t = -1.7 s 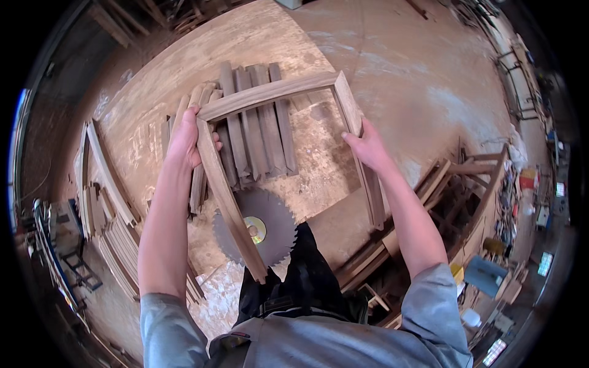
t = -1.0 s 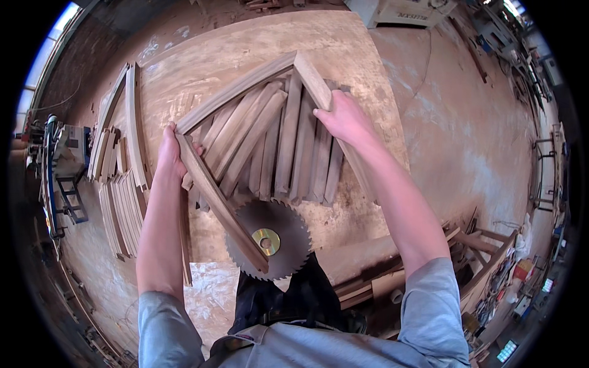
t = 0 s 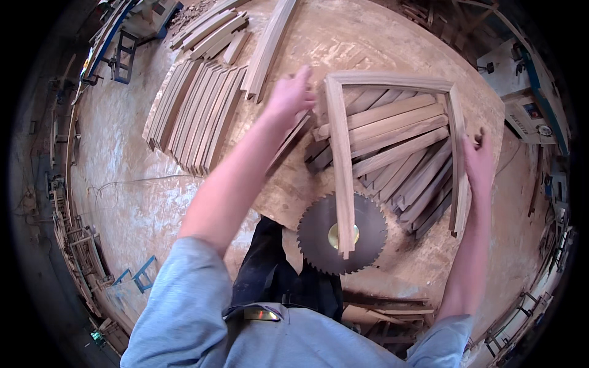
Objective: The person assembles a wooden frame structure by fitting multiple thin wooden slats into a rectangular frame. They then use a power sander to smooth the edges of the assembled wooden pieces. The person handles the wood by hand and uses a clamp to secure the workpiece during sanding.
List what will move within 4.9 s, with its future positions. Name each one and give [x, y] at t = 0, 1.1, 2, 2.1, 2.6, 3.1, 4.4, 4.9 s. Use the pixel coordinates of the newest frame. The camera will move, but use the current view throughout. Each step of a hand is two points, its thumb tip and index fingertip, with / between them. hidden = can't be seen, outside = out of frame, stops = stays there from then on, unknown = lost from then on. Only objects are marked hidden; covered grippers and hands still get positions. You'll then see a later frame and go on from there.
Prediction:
grooved mitered wooden slat: [294, 143] [271, 171] [279, 199] [259, 200] [213, 213] [213, 231] [226, 238] [230, 237]
grooved mitered wooden slat: [283, 145] [248, 158] stops
left hand: [309, 68]/[307, 81] [219, 205]/[220, 199] [218, 194]/[221, 176] [207, 175]/[214, 156] [190, 155]/[197, 154] [193, 145]/[199, 151] [192, 129]/[189, 110] [218, 135]/[218, 112]
right hand: [464, 135]/[479, 128] [262, 184]/[283, 184] [251, 225]/[271, 215] [237, 230]/[259, 221] [209, 237]/[220, 229] [225, 234]/[216, 240] [232, 235]/[231, 236] [234, 237]/[234, 236]

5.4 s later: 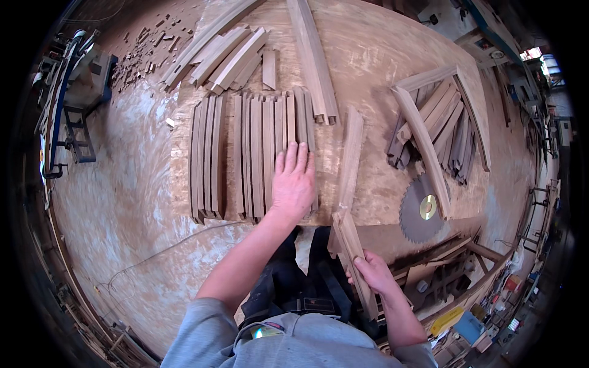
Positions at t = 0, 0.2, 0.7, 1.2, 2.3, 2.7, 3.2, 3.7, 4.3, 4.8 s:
grooved mitered wooden slat: [356, 262] [359, 260] [375, 251] [408, 234] [415, 255] [420, 261] [417, 271] [412, 280] [413, 284] [426, 304]
grooved mitered wooden slat: [311, 143] [308, 142] [315, 158] [338, 214] [378, 247] [382, 284] [409, 299] [399, 312] [403, 311] [438, 282]
left hand: [309, 173]/[309, 153] [318, 171]/[317, 149] [318, 153]/[301, 120] [323, 231]/[316, 200] [344, 256]/[340, 220] [365, 269]/[356, 240] [400, 267]/[389, 240] [402, 284]/[385, 257] [411, 274]/[388, 256] [422, 276]/[409, 271]
right hand: [355, 258]/[347, 259] [358, 257]/[351, 259] [375, 246]/[368, 249] [403, 237]/[397, 215] [408, 260]/[406, 240] [414, 268]/[411, 253] [411, 282]/[415, 269] [405, 294]/[414, 278] [404, 294]/[409, 278] [425, 284]/[407, 265]

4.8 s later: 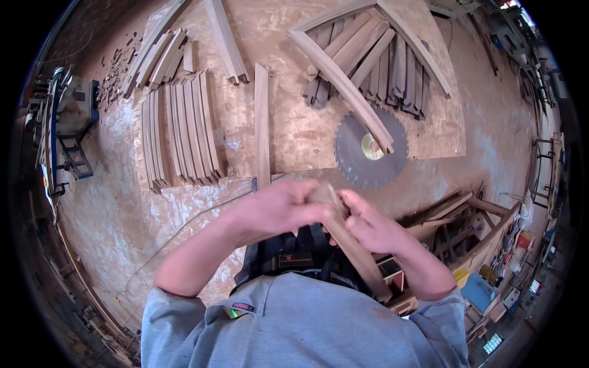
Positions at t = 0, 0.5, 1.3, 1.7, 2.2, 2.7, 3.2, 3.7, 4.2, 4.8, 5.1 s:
grooved mitered wooden slat: [357, 253] [381, 248] [430, 247] [430, 236] [429, 237] [432, 233] [437, 235] [427, 222] [397, 130] [364, 90] [363, 89]
grooved mitered wooden slat: [262, 129] [262, 129] [272, 148] [275, 156] [282, 165] [279, 174] [262, 183] [235, 180] [168, 124] [162, 119] [153, 123]
grooved mitered wooden slat: [304, 204] [312, 206] [402, 128] [394, 114] [396, 119] [386, 125] [384, 121] [357, 111] [277, 41] [239, 42] [237, 44]
left hand: [330, 212]/[322, 209] [329, 186]/[326, 158] [281, 136]/[268, 119] [295, 148]/[277, 110] [304, 155]/[281, 113] [279, 95]/[295, 80] [270, 114]/[284, 72] [240, 85]/[240, 68] [65, 106]/[100, 58] [97, 90]/[114, 56] [116, 86]/[126, 57]
right hand: [337, 223]/[328, 205] [363, 194]/[360, 182] [479, 168]/[465, 168] [475, 149]/[455, 154] [475, 150]/[456, 154] [482, 159]/[467, 153] [493, 163]/[478, 156] [487, 141]/[464, 138] [499, 71]/[458, 64] [460, 32]/[417, 33] [458, 20]/[427, 13]

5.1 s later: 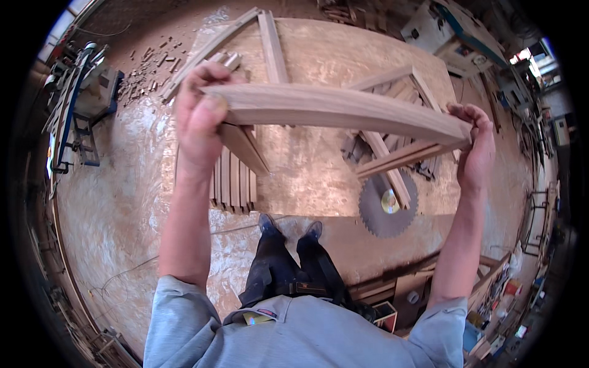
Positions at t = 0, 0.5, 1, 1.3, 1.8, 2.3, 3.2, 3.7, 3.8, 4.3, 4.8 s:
grooved mitered wooden slat: [405, 158] [430, 156] [386, 160] [399, 161] [409, 162] [410, 154] [400, 153] [406, 159] [420, 170] [407, 220] [400, 246]
grooved mitered wooden slat: [245, 149] [241, 156] [237, 142] [235, 144] [245, 151] [247, 147] [238, 150] [234, 151] [229, 153] [250, 196] [272, 217]
grooved mitered wooden slat: [341, 109] [346, 124] [338, 115] [344, 115] [351, 109] [356, 104] [331, 103] [344, 91] [347, 74] [347, 123] [354, 160]
left hand: [218, 98]/[227, 72] [239, 107]/[226, 54] [261, 138]/[251, 96] [265, 133]/[252, 98] [255, 116]/[253, 94] [213, 110]/[223, 92] [239, 106]/[234, 95] [221, 104]/[235, 73] [188, 87]/[222, 53] [239, 93]/[257, 93] [276, 131]/[282, 146]
right hand: [483, 116]/[461, 105] [273, 137]/[296, 100] [282, 138]/[309, 104] [281, 136]/[307, 102] [491, 111]/[492, 90] [472, 118]/[446, 104] [460, 110]/[443, 109] [465, 112]/[454, 102] [476, 104]/[463, 95] [439, 134]/[432, 134] [418, 167]/[413, 168]

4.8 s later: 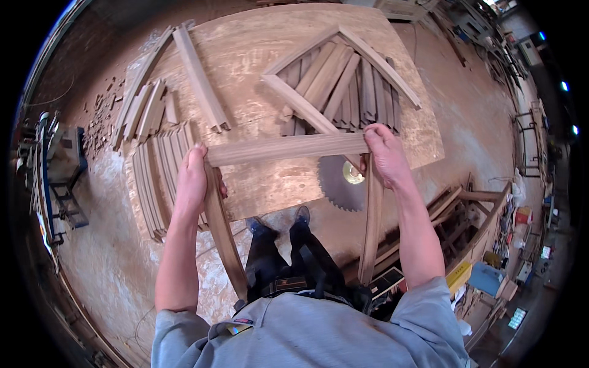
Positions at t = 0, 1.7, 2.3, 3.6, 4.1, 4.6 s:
U-shaped wooden frame: [301, 50] [301, 50] [301, 50] [314, 47] [312, 45] [322, 43]
grooved mitered wooden slat: [372, 221] [415, 90] [374, 66] [383, 68] [382, 68] [389, 76]
grooved mitered wooden slat: [224, 230] [286, 153] [307, 144] [307, 139] [307, 138] [301, 137]
grooved mitered wooden slat: [288, 147] [312, 40] [297, 51] [302, 50] [298, 49] [308, 46]
left hand: [200, 146]/[213, 157] [239, 58]/[258, 76] [245, 72]/[254, 83] [261, 86]/[264, 94] [280, 92]/[275, 102] [277, 88]/[272, 99]
right hand: [367, 130]/[363, 133] [365, 15]/[364, 25] [326, 21]/[332, 29] [350, 35]/[356, 32] [366, 61]/[367, 59] [375, 66]/[375, 65]

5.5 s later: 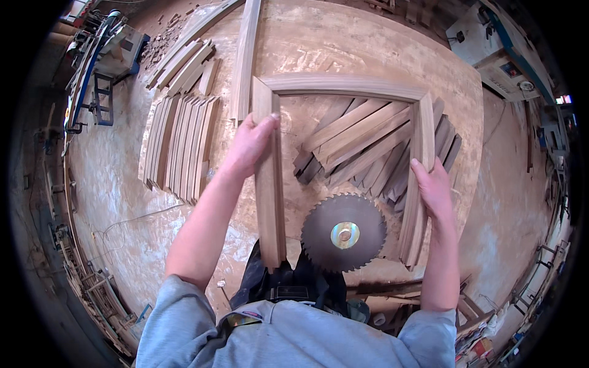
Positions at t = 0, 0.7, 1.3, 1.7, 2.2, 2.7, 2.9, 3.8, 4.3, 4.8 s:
U-shaped wooden frame: [345, 93] [348, 29] outside [327, 7] [328, 5] [327, 1] [320, 1] [243, 15] stops
grooved mitered wooden slat: [421, 179] [438, 126] [406, 46] [402, 47] [400, 45] [397, 41] [394, 40] [349, 34] stops
grooved mitered wooden slat: [269, 179] [274, 123] [282, 72] [294, 74] [292, 71] [301, 64] [300, 58] [267, 58] stops
grooved mitered wooden slat: [345, 84] [347, 20] outside [324, 1] outside outside outside [231, 11] stops
left hand: [276, 117]/[273, 121] [277, 51]/[280, 62] [277, 15]/[278, 27] [292, 26]/[287, 37] [293, 38]/[267, 34] [299, 50]/[273, 34] [301, 48]/[274, 33] [239, 263]/[243, 252] [103, 263]/[96, 251] unknown
right hand: [412, 160]/[418, 155] [420, 90]/[425, 94] [385, 26]/[392, 29] [382, 33]/[390, 33] [385, 40]/[397, 30] [394, 46]/[399, 34] [394, 44]/[400, 33] [300, 214]/[306, 191] [204, 261]/[211, 246] [215, 264]/[222, 253]

